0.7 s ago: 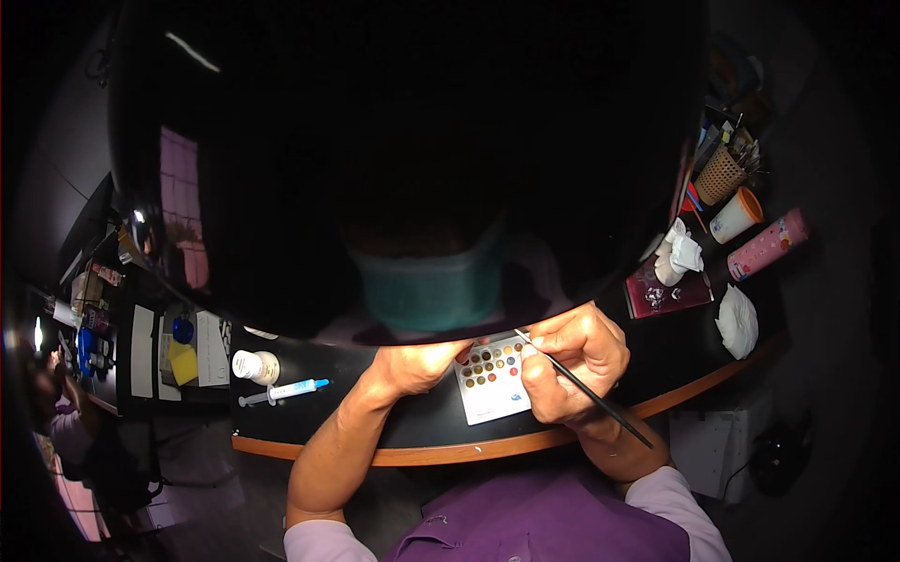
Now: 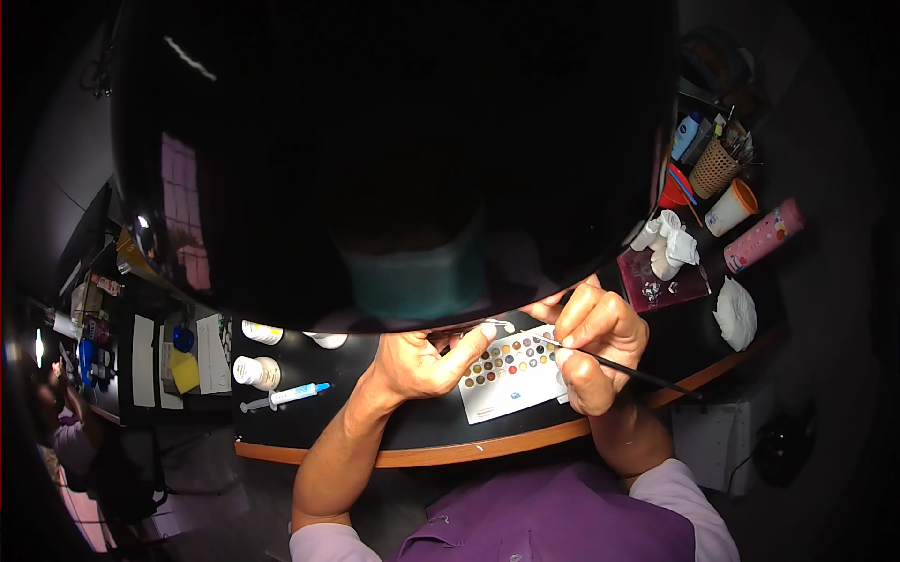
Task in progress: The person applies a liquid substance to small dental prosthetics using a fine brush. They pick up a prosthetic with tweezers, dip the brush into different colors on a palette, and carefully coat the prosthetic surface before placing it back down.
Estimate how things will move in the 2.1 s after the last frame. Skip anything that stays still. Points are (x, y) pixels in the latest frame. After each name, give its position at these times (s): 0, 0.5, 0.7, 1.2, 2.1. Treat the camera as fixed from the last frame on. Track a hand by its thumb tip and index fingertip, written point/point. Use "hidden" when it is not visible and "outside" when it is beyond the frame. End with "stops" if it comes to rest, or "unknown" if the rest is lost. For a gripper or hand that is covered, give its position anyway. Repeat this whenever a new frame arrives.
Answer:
fine black brush: (616, 367) (614, 356) (613, 358) (609, 360) (572, 295)
metal tweezers: (458, 332) (458, 335) (457, 334) (455, 335) (420, 290)
small dental prosthetic: (508, 327) (508, 332) (508, 332) (508, 333) (458, 282)
left hand: (480, 328)/(495, 310) (480, 334)/(495, 315) (479, 332)/(494, 313) (478, 332)/(493, 316) (440, 282)/(445, 270)
right hand: (566, 347)/(575, 341) (565, 340)/(565, 332) (564, 342)/(564, 334) (559, 347)/(562, 342) (520, 270)/(523, 269)

